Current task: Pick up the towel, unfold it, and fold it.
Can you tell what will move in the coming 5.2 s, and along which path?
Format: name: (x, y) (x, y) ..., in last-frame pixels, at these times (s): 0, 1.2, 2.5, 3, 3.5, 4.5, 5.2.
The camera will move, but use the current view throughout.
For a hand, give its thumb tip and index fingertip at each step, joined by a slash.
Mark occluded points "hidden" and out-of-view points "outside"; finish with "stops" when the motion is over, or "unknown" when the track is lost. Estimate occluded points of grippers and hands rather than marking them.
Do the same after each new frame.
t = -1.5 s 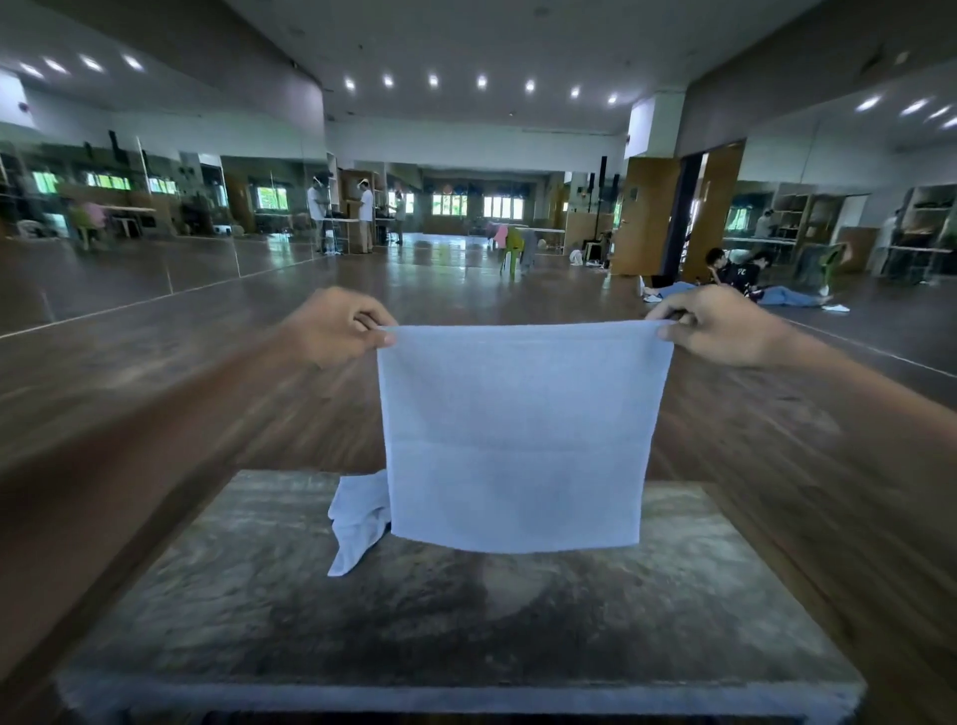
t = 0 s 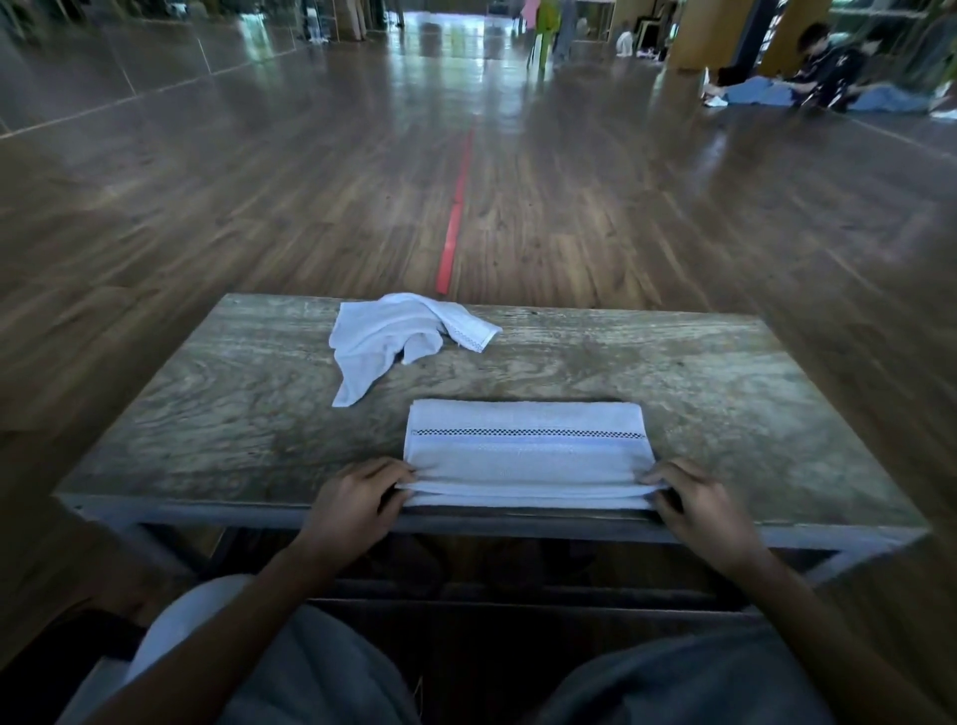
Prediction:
white towel with checkered stripe: (528, 453) (544, 406) (530, 445) (530, 445) (521, 441) (499, 433) (467, 436)
left hand: (410, 489)/(411, 484) (389, 357)/(395, 359) (394, 435)/(381, 418) (467, 488)/(446, 454) (620, 489)/(610, 466) (553, 442)/(564, 445) (405, 439)/(387, 452)
right hand: (657, 503)/(647, 488) (709, 371)/(695, 366) (654, 435)/(670, 421) (632, 503)/(632, 449) (644, 412)/(644, 399) (605, 370)/(590, 366) (435, 382)/(436, 381)

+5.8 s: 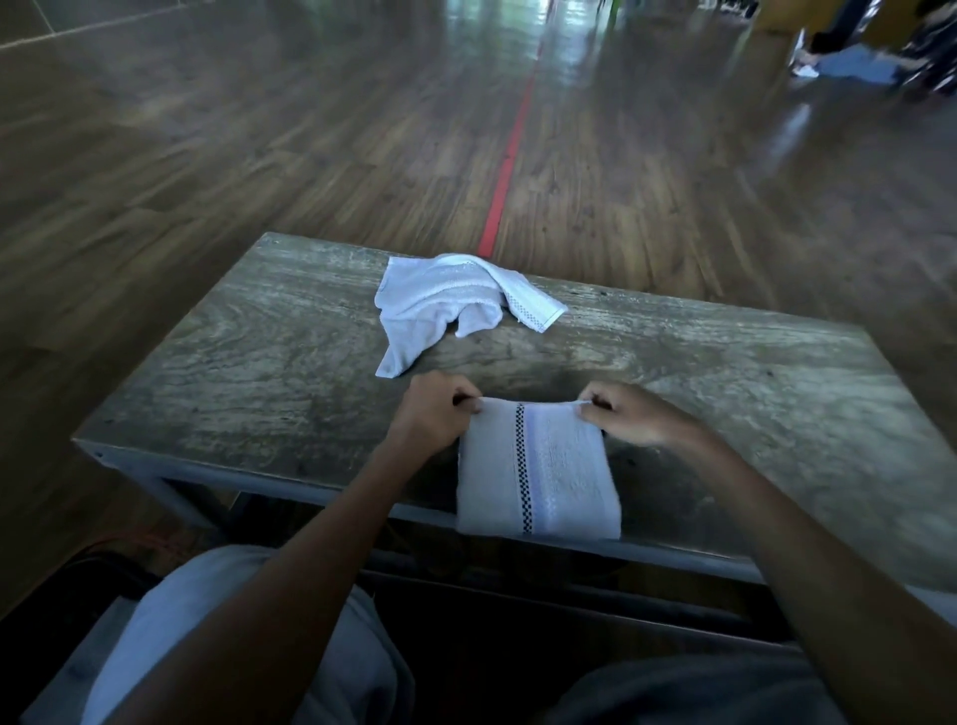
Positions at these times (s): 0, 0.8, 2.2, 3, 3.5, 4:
white towel with checkered stripe: (537, 468) (597, 453) stops
left hand: (477, 400)/(479, 407) (530, 428)/(511, 389) (537, 477)/(495, 477) (600, 446)/(593, 403) (595, 440)/(580, 394) (594, 440)/(576, 392)
right hand: (574, 407)/(577, 417) (590, 438)/(611, 397) (611, 410)/(605, 378) (641, 478)/(638, 494) (626, 476)/(647, 526) (627, 484)/(663, 522)

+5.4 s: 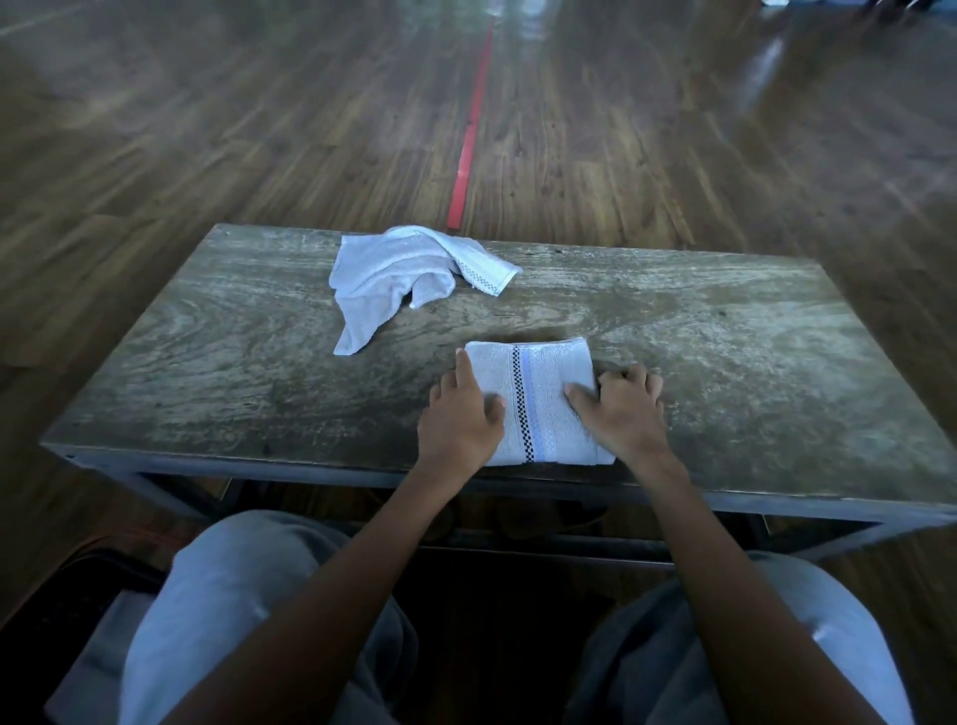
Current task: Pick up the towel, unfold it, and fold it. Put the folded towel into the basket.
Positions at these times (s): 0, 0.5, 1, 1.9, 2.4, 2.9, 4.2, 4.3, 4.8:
white towel with checkered stripe: (535, 402) (563, 408) (465, 408) outside (97, 679) (105, 668) outside outside hidden
left hand: (501, 393)/(457, 344) (510, 384)/(493, 356) (371, 396)/(363, 332) outside outside/(14, 724) (58, 724)/(29, 708) outside outside (172, 429)/(176, 440)
right hand: (568, 386)/(592, 411) (627, 375)/(636, 354) (557, 334)/(536, 302) outside (122, 613)/(95, 612) (130, 608)/(101, 601) outside outside (318, 401)/(333, 393)

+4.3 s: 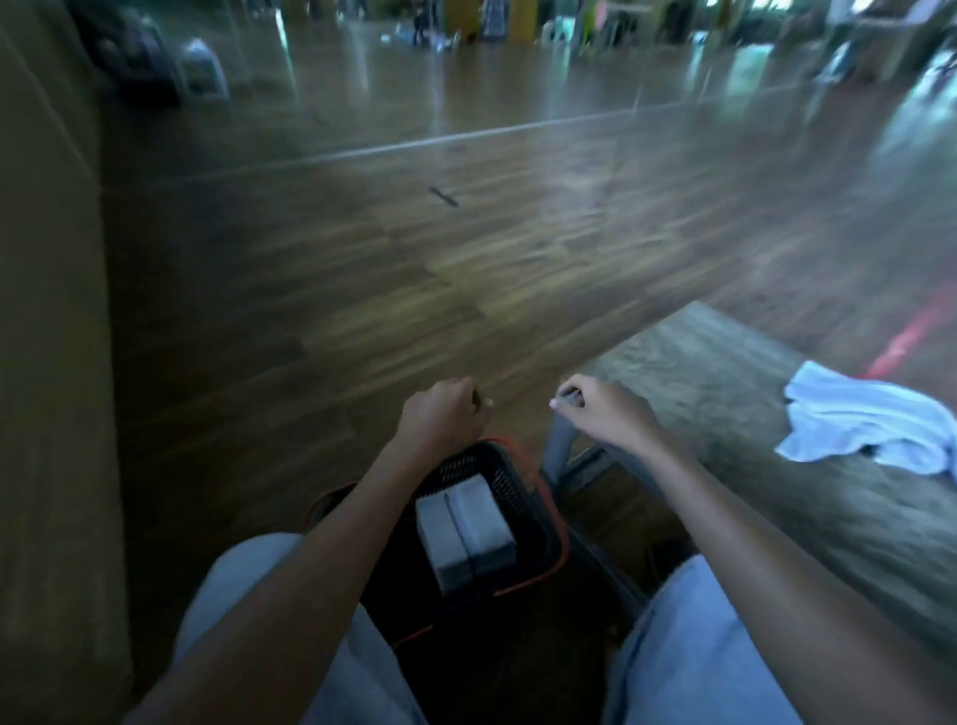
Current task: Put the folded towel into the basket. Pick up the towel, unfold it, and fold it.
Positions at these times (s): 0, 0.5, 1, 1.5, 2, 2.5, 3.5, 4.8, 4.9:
white towel with checkered stripe: (870, 419) (870, 419) (890, 427) (857, 455) outside outside outside outside outside
left hand: (489, 394)/(470, 401) (781, 448)/(753, 452) (933, 421)/(934, 422) (944, 427)/(943, 429) outside outside outside outside outside
right hand: (549, 398)/(560, 396) (877, 497)/(875, 497) outside outside outside outside outside outside outside

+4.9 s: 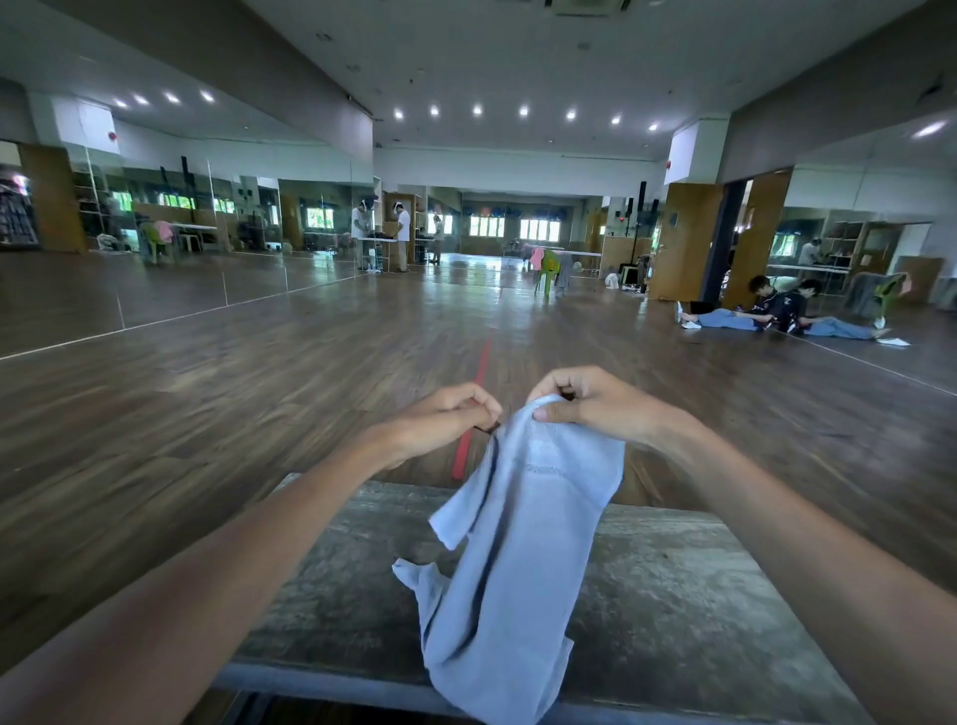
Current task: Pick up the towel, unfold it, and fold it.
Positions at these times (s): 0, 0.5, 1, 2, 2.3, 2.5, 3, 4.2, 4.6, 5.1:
white towel with checkered stripe: (513, 553) (516, 549) (524, 492) (538, 393) (522, 433) (506, 450) (491, 577) (484, 613) (499, 578) (518, 525)
left hand: (496, 417)/(504, 416) (508, 412)/(500, 410) (433, 323)/(429, 328) (418, 141)/(422, 142) (419, 231)/(422, 235) (418, 238)/(419, 236) (392, 602)/(399, 609) (375, 682)/(380, 679) (382, 540)/(381, 537) (392, 390)/(395, 388)
right hand: (534, 413)/(529, 411) (573, 432)/(584, 428) (651, 329)/(660, 326) (706, 139)/(697, 149) (643, 250)/(636, 256) (633, 267)/(626, 269) (597, 599)/(588, 599) (583, 700)/(588, 678) (638, 558)/(631, 554) (660, 419)/(654, 426)

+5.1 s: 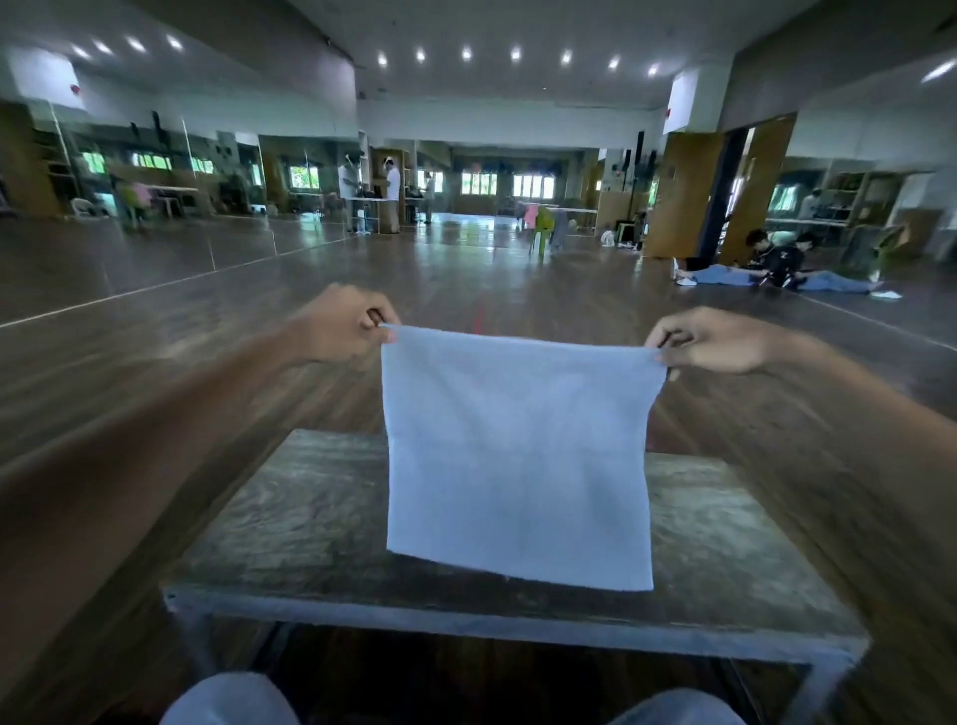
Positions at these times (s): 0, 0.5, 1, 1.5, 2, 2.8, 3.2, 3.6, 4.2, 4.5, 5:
white towel with checkered stripe: (519, 457) (524, 473) (512, 508) (511, 552) (514, 559) (524, 555) (529, 508) (521, 563) (526, 555) (517, 554) (517, 554)
left hand: (393, 333)/(396, 332) (401, 387)/(405, 388) (416, 432)/(420, 434) (417, 565)/(417, 562) (420, 606)/(421, 596) (416, 539)/(413, 535) (415, 479)/(419, 476) (419, 510)/(422, 510) (454, 497)/(455, 486) (481, 542)/(471, 514) (419, 542)/(407, 518)
right hand: (655, 355)/(649, 361) (658, 390)/(652, 400) (620, 451)/(614, 448) (616, 578)/(613, 571) (627, 595)/(619, 582) (636, 552)/(634, 548) (643, 489)/(638, 490) (630, 523)/(624, 523) (598, 520)/(605, 508) (526, 550)/(532, 523) (596, 532)/(611, 515)

